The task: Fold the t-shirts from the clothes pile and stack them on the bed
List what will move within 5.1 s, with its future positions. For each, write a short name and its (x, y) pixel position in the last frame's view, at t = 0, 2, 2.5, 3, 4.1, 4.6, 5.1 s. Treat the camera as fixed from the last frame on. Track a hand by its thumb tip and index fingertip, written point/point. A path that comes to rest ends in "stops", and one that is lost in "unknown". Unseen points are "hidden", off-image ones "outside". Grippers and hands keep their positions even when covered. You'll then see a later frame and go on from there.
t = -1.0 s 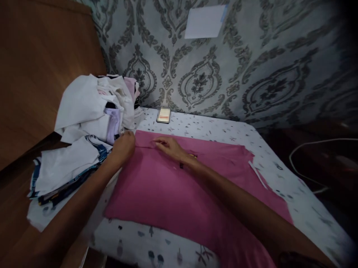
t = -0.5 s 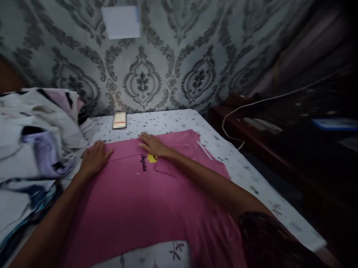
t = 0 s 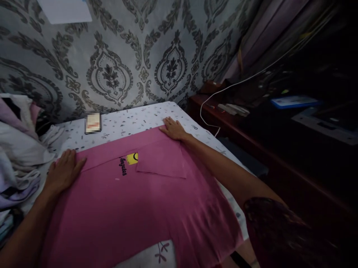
pink t-shirt: (140, 190) (121, 188) (125, 179) (143, 178) (155, 171) (154, 168) (150, 166)
right hand: (158, 127)/(162, 119) (209, 148)/(207, 157) (214, 157)/(210, 160) (210, 175)/(208, 174) (216, 166)/(206, 155) (216, 168)/(203, 154) (215, 164)/(205, 157)

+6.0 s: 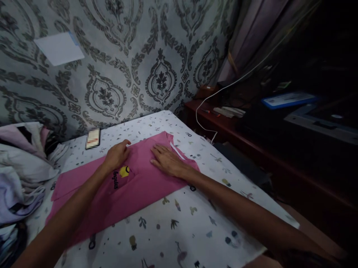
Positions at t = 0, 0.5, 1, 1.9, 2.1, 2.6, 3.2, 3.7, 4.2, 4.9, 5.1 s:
pink t-shirt: (128, 182) (129, 180) (118, 181) (109, 189) (107, 188) (114, 184) (124, 183) (112, 186) (116, 184) (120, 185) (119, 182)
left hand: (131, 149)/(132, 146) (88, 186)/(95, 183) (46, 221)/(41, 225) (33, 253)/(36, 230) (32, 252)/(35, 230) (29, 249)/(34, 234) (71, 223)/(73, 203) (137, 183)/(135, 165) (146, 175)/(140, 160) (175, 176)/(173, 158) (161, 166)/(158, 153)
right hand: (149, 161)/(148, 151) (142, 161)/(139, 156) (108, 192)/(111, 194) (48, 220)/(51, 223) (52, 218)/(50, 222) (42, 219)/(43, 222) (152, 162)/(154, 152) (148, 173)/(147, 163) (196, 165)/(192, 170) (199, 175)/(206, 181) (199, 175)/(204, 181)

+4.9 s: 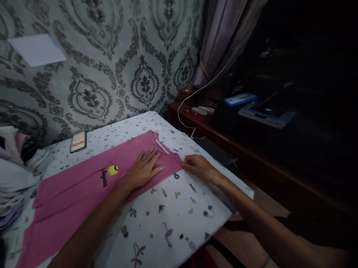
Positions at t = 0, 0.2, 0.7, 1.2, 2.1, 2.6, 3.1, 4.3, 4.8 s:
pink t-shirt: (111, 181) (109, 179) (124, 176) (116, 175) (115, 176) (108, 179) (128, 167) (128, 165) (121, 170)
left hand: (162, 167)/(159, 153) (149, 160)/(146, 149) (128, 158)/(127, 148) (46, 186)/(55, 179) (45, 183)/(46, 180) unknown
right hand: (182, 164)/(187, 168) (182, 164)/(186, 169) (131, 162)/(130, 157) (107, 174)/(109, 165) outside/(23, 255) (35, 242)/(32, 242) (105, 203)/(106, 198) (112, 199)/(108, 191) (109, 194)/(110, 192)

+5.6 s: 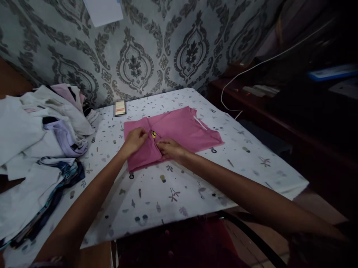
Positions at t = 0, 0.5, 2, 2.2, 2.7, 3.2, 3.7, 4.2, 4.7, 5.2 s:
left hand: (147, 135)/(147, 137) (152, 140)/(150, 141) (145, 143)/(147, 139) (145, 148)/(146, 138) (150, 146)/(148, 134) (153, 147)/(152, 137) (130, 121)/(128, 122) (130, 121)/(127, 123) (132, 130)/(132, 126) (153, 165)/(153, 162)
right hand: (154, 145)/(155, 148) (150, 141)/(155, 144) (148, 135)/(150, 137) (152, 135)/(152, 137) (151, 127)/(149, 127) (143, 123)/(141, 118) (146, 122)/(143, 117) (144, 124)/(141, 125) stops

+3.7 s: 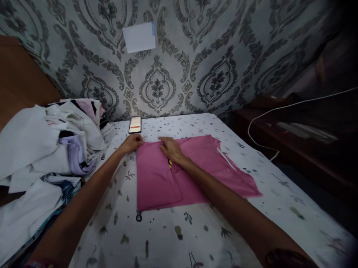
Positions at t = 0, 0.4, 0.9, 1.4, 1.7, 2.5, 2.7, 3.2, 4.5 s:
left hand: (144, 143)/(142, 143) (144, 143)/(141, 144) (145, 155)/(146, 149) (167, 212)/(166, 204) (173, 202)/(171, 200) (177, 208)/(174, 202) (174, 205)/(171, 204) (173, 204)/(172, 207) (149, 172)/(149, 158)
right hand: (161, 146)/(158, 139) (158, 148)/(154, 148) (158, 150)/(155, 149) (158, 149)/(155, 147) (159, 149)/(154, 147) (161, 146)/(156, 142) (168, 145)/(163, 144) (168, 178)/(172, 182) (145, 157)/(144, 151)

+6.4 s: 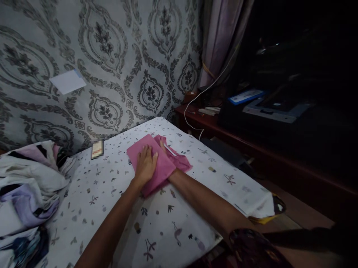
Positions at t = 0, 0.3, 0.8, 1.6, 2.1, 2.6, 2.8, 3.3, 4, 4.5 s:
left hand: (156, 153)/(152, 146) (167, 148)/(161, 143) (169, 150)/(162, 145) (144, 149)/(142, 144) (159, 141)/(162, 138) (167, 151)/(162, 141) (190, 187)/(186, 168) (152, 199)/(157, 194) (150, 203)/(157, 194) (129, 149)/(131, 149)

